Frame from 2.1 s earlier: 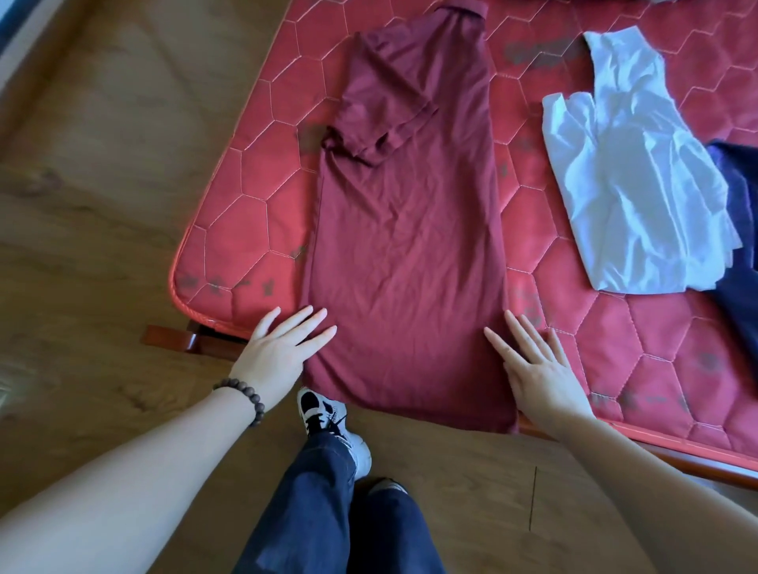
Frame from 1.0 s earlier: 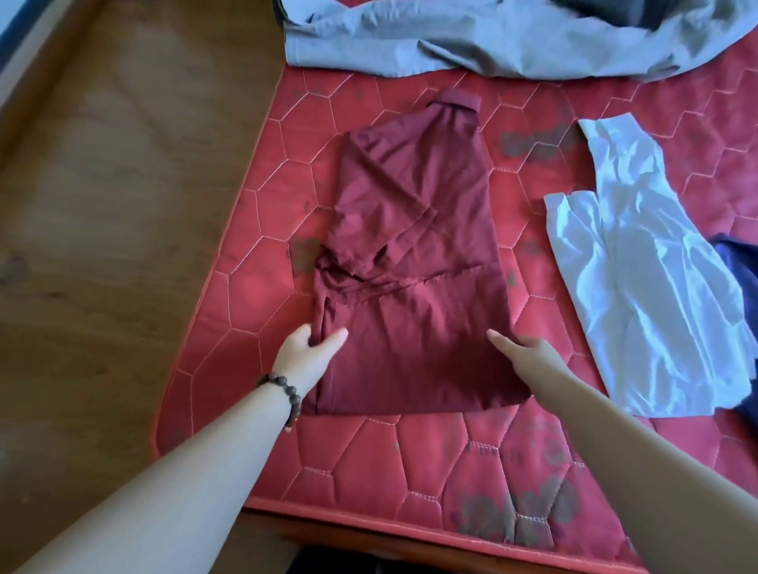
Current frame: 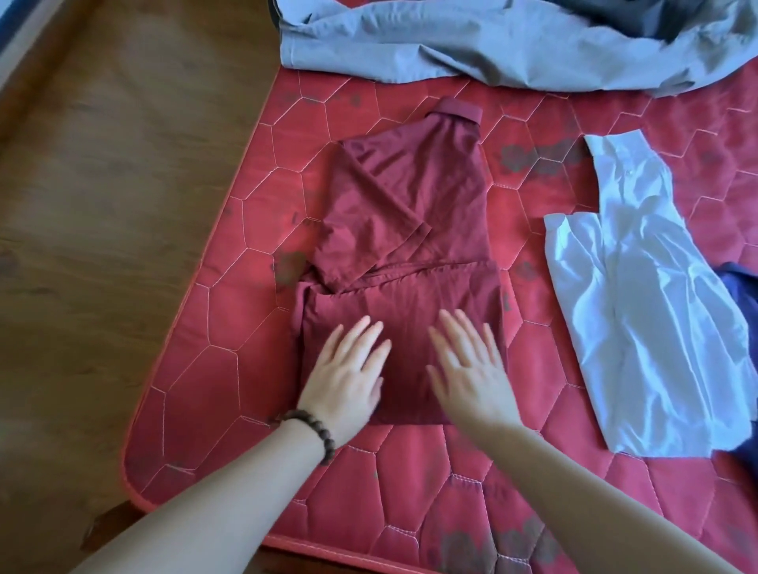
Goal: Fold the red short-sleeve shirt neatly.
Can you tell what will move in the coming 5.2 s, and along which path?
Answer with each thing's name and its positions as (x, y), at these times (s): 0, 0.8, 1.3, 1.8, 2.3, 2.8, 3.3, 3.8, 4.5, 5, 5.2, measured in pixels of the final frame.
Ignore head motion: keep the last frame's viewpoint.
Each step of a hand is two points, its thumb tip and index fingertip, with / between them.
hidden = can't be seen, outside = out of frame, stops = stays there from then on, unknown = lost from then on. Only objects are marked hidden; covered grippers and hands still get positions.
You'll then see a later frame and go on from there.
dark red short-sleeve shirt: (403, 278) (403, 278) (404, 328) (402, 306) (398, 287) (400, 274) (399, 275) (399, 275) (399, 275) (379, 270) (320, 211)
left hand: (375, 380)/(382, 344) (322, 421)/(358, 390) (310, 463)/(350, 434) (298, 290)/(286, 311) (312, 225)/(302, 247) (316, 203)/(304, 226) (392, 258)/(392, 230) (371, 256)/(355, 221) (340, 332)/(324, 298) (312, 315)/(326, 296) (246, 248)/(256, 228)
right hand: (434, 366)/(435, 329) (486, 422)/(461, 376) (516, 474)/(478, 432) (517, 294)/(525, 307) (480, 225)/(488, 244) (480, 199)/(492, 224) (415, 256)/(418, 231) (440, 247)/(450, 215) (336, 237)/(300, 188) (324, 229)/(328, 212) (285, 148)/(299, 130)

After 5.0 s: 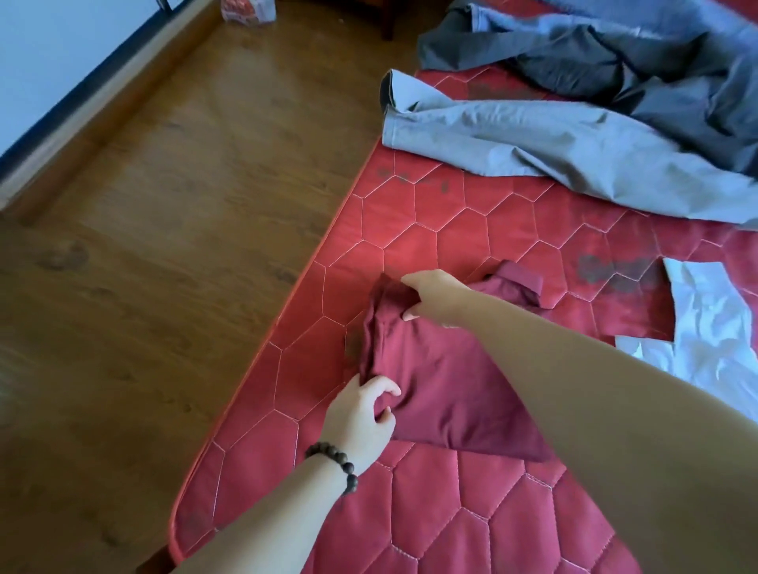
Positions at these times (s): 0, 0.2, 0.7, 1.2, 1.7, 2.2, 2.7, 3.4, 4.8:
dark red short-sleeve shirt: (450, 367) (419, 320) (359, 248) (416, 406) (450, 429) (454, 443) (429, 403) (420, 409) (426, 422)
left hand: (384, 408)/(400, 391) (352, 354)/(367, 338) (366, 377)/(393, 365) (444, 573)/(463, 568) (501, 525)/(512, 481) (422, 381)/(432, 341) (370, 358)/(355, 310) (373, 338)/(347, 313) (361, 392)/(362, 385)
right hand: (404, 317)/(410, 302) (398, 256)/(417, 246) (460, 263)/(452, 240) (519, 425)/(499, 410) (555, 456)/(548, 419) (511, 457)/(548, 494) (491, 384)/(512, 383) (475, 372)/(507, 343) (471, 414)/(474, 416)

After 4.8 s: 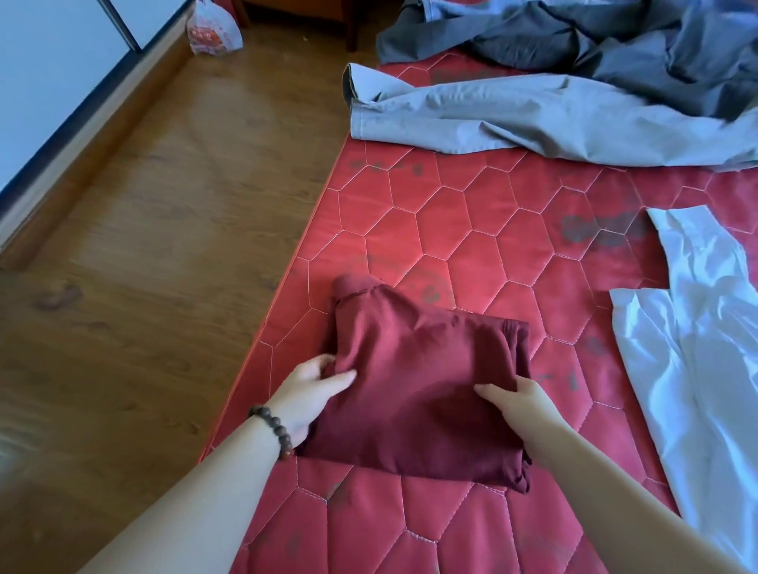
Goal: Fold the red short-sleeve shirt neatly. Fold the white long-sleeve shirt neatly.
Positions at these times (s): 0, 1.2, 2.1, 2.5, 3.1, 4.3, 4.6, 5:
dark red short-sleeve shirt: (420, 391) (417, 407) (421, 388) stops
white long-sleeve shirt: (699, 373) (699, 373) (699, 373) (699, 373) (699, 373) (708, 394) (715, 484) (710, 509)
left hand: (355, 375)/(356, 369) (350, 334)/(335, 305) (411, 436)/(418, 394) (385, 420)/(378, 372) (450, 441)/(432, 393) (754, 482)/(716, 448) outside outside/(707, 435)
right hand: (471, 385)/(476, 387) (494, 378)/(508, 365) (417, 442)/(425, 400) (458, 430)/(473, 390) (525, 474)/(520, 427) outside outside outside

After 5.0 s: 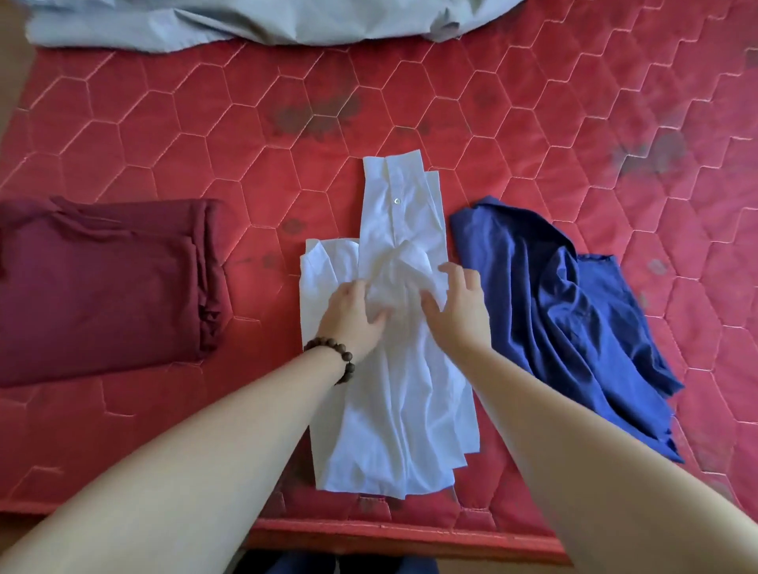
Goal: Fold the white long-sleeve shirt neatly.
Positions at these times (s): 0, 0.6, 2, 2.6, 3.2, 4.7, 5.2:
white long-sleeve shirt: (391, 343) (397, 315) hidden hidden hidden hidden hidden
left hand: (389, 306)/(368, 282) (393, 173)/(384, 187) unknown
right hand: (424, 290)/(440, 266) (468, 178)/(486, 200) unknown

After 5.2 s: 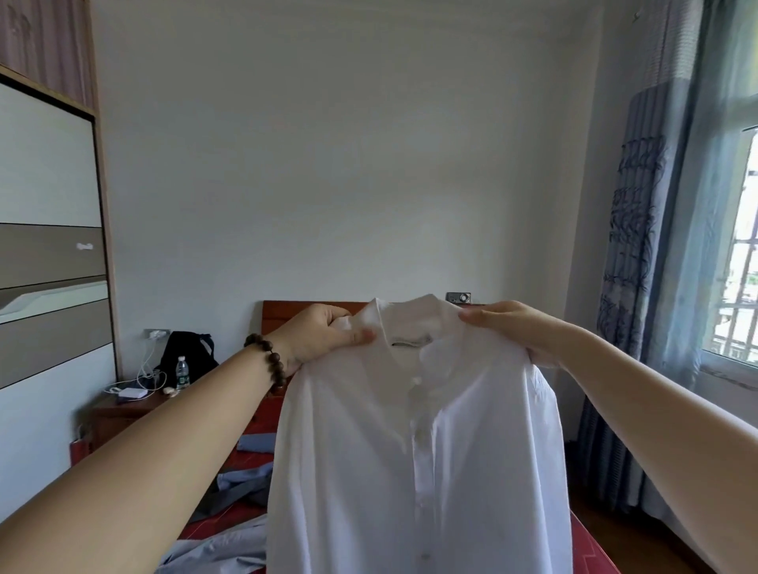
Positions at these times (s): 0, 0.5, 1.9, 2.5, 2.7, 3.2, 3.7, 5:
white long-sleeve shirt: (420, 462) (403, 460) (374, 451) (405, 455) (406, 451) (401, 450) (415, 459) (399, 483)
left hand: (380, 335)/(353, 341) (401, 303)/(375, 317) (383, 346)/(381, 335) (381, 358)/(381, 356) (391, 390)/(383, 388) (370, 385)/(368, 375) (370, 389)/(362, 407) (382, 460)/(376, 464)
right hand: (454, 319)/(452, 331) (428, 320)/(436, 324) (416, 326)/(420, 318) (413, 326)/(413, 316) (423, 316)/(431, 312) (433, 307)/(438, 302) (435, 338)/(421, 335) (399, 310)/(396, 308)

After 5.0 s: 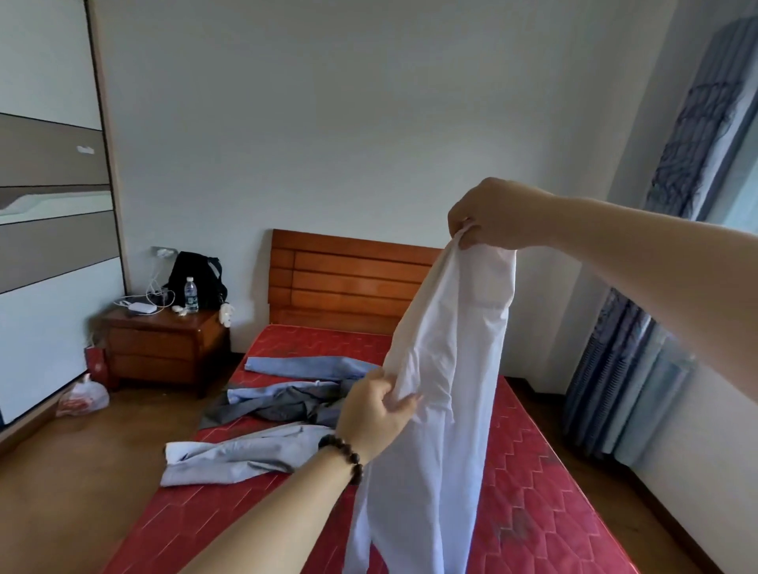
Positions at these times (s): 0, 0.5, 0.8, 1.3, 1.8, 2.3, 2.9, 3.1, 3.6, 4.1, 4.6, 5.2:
white long-sleeve shirt: (438, 414) (451, 413) (465, 419) (462, 401) (424, 405) (369, 491) outside outside outside outside outside outside
left hand: (419, 391)/(410, 395) (455, 429)/(447, 432) (434, 433)/(418, 455) (357, 357)/(342, 374) (282, 374)/(272, 378) (218, 450)/(217, 460) outside outside outside outside (300, 552)/(281, 553) (310, 520)/(296, 508)
right hand: (456, 239)/(452, 237) (489, 227)/(487, 226) (518, 225)/(514, 221) (559, 222)/(558, 218) (527, 247)/(529, 245) (513, 335)/(510, 333) (541, 529)/(613, 544) (469, 513)/(527, 523) (385, 512)/(398, 515) (358, 499)/(360, 480) (368, 530)/(382, 529) (364, 503)/(373, 491)

